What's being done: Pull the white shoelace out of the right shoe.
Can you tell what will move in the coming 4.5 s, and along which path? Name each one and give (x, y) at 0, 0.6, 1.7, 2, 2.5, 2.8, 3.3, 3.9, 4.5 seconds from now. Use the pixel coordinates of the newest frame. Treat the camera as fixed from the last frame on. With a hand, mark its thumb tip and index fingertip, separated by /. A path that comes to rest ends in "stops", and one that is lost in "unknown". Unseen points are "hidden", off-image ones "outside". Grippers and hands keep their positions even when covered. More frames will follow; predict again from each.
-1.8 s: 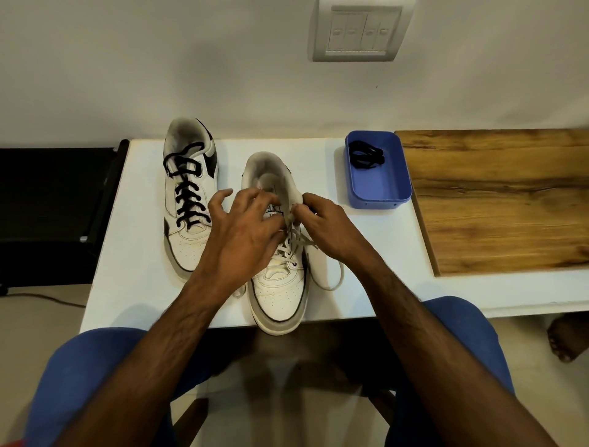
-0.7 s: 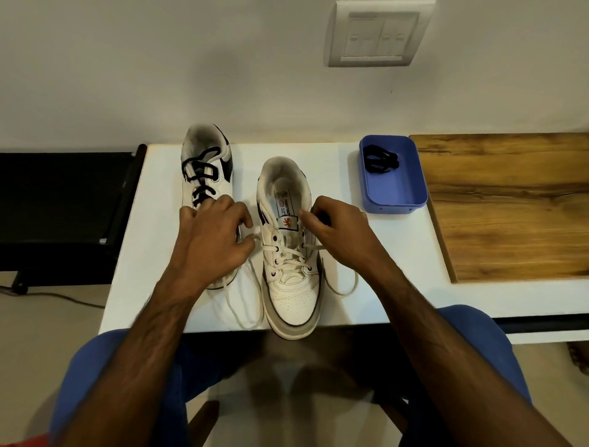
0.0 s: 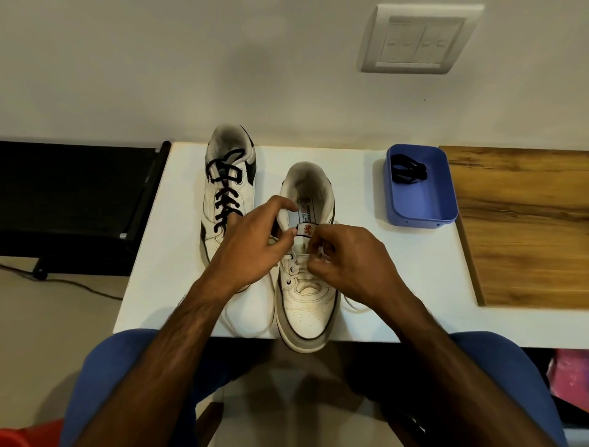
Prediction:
white shoelace: (302, 270) (302, 270) (303, 270) (308, 265) (313, 260) (301, 269) stops
right hand: (308, 257)/(310, 252) (305, 251)/(305, 250) (308, 253)/(310, 251) (320, 246)/(316, 236) (332, 241)/(329, 235) (302, 255)/(301, 253) (308, 251)/(305, 239) (301, 253)/(297, 247) (303, 254)/(299, 250)

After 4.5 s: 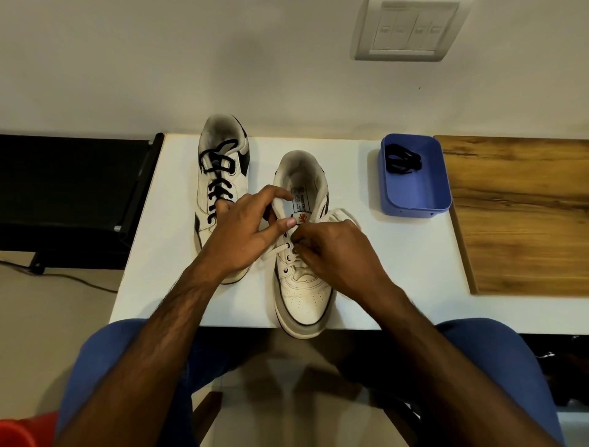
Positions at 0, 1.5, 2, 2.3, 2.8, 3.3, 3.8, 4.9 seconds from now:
white shoelace: (294, 259) (320, 249) (339, 247) (324, 257) (318, 253) (317, 250) (307, 247) (311, 246)
left hand: (292, 214)/(290, 194) (294, 215)/(292, 197) (313, 256)/(306, 246) (309, 254)/(309, 243) (304, 241)/(304, 230) (304, 237)/(302, 222) (290, 224)/(291, 211) (282, 211)/(277, 209)
right hand: (296, 244)/(292, 240) (337, 222)/(343, 225) (340, 218)/(356, 235) (312, 207)/(331, 225) (331, 205)/(336, 226) stops

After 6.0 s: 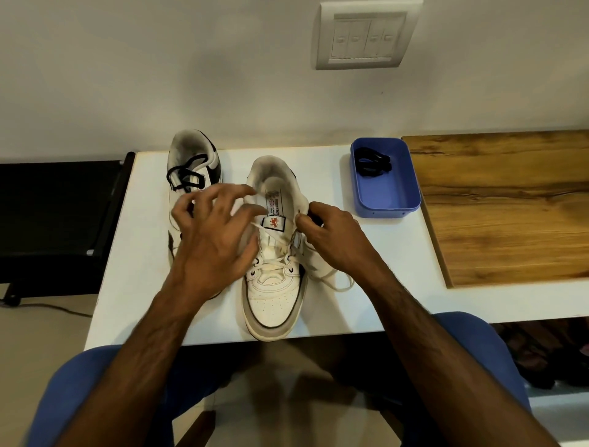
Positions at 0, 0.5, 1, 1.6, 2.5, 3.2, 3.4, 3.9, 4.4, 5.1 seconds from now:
left hand: (256, 231)/(259, 217) (248, 221)/(243, 221) (262, 229)/(257, 229) (225, 238)/(219, 234) (252, 228)/(258, 212) stops
right hand: (299, 214)/(306, 231) (299, 213)/(302, 228) (297, 213)/(301, 228) (290, 207)/(305, 209) (284, 248)/(286, 246) (293, 240)/(297, 234) (281, 245)/(276, 237) (302, 228)/(303, 222) (293, 235)/(299, 230) (297, 227)/(302, 223)

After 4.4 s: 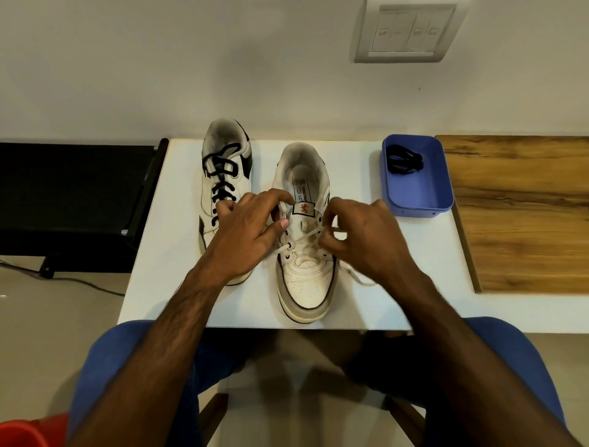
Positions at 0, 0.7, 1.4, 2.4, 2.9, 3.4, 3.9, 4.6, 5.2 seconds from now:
white shoelace: (307, 243) (308, 240) (307, 242) (296, 250) (301, 250) (299, 251) (300, 251) (333, 248) (333, 247)
left hand: (286, 217)/(293, 201) (285, 217)/(292, 201) (287, 217)/(293, 202) (287, 216)/(294, 201) (288, 215)/(294, 201) (288, 216)/(294, 201) (288, 217)/(294, 201) (311, 251)/(305, 238) (313, 244)/(308, 231)
right hand: (324, 228)/(330, 223) (329, 221)/(334, 217) (328, 221)/(329, 215) (308, 236)/(308, 233) (307, 237)/(309, 233) (304, 238)/(305, 235) (304, 239)/(304, 236) (316, 211)/(336, 221) (331, 214)/(336, 228)

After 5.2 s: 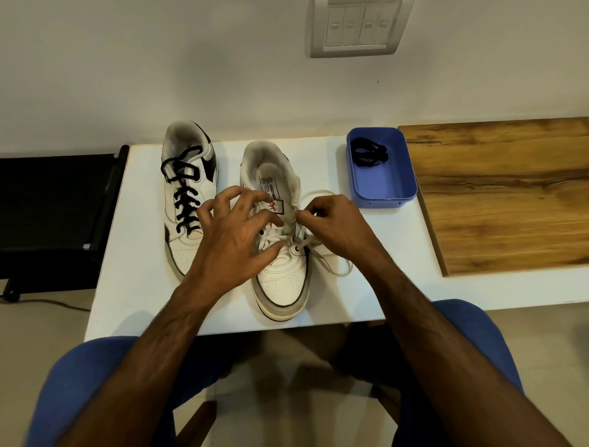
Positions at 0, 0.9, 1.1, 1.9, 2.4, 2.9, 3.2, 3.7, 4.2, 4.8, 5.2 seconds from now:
white shoelace: (302, 244) (291, 244) (299, 245) (301, 244) (301, 244) (295, 246) (293, 245) (293, 246) (293, 246) (292, 245) (275, 246)
left hand: (281, 243)/(275, 230) (264, 231)/(256, 225) (283, 240)/(276, 225) (274, 242)/(272, 235) (278, 241)/(276, 231) (271, 237)/(266, 215) (264, 232)/(260, 227) (272, 238)/(269, 232) (278, 240)/(274, 230) (277, 238)/(273, 229) (255, 217)/(248, 211)

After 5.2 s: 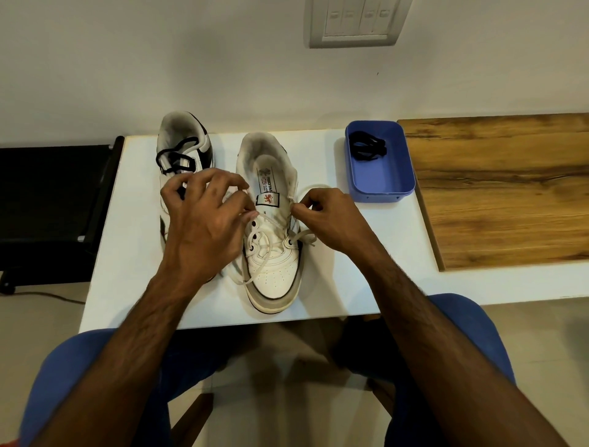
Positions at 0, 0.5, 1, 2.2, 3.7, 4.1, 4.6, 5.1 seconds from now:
white shoelace: (271, 240) (263, 238) (260, 244) (275, 243) (282, 241) (283, 241) (279, 239) (271, 236)
left hand: (251, 210)/(244, 204) (232, 199)/(224, 199) (224, 231)/(209, 238) (276, 251)/(271, 240) (273, 241)/(268, 232) (273, 242)/(268, 237) (266, 242)/(264, 230) (256, 234)/(258, 215)
right hand: (291, 202)/(301, 215) (290, 204)/(299, 216) (280, 210)/(292, 216) (273, 208)/(300, 223) (290, 209)/(304, 222) stops

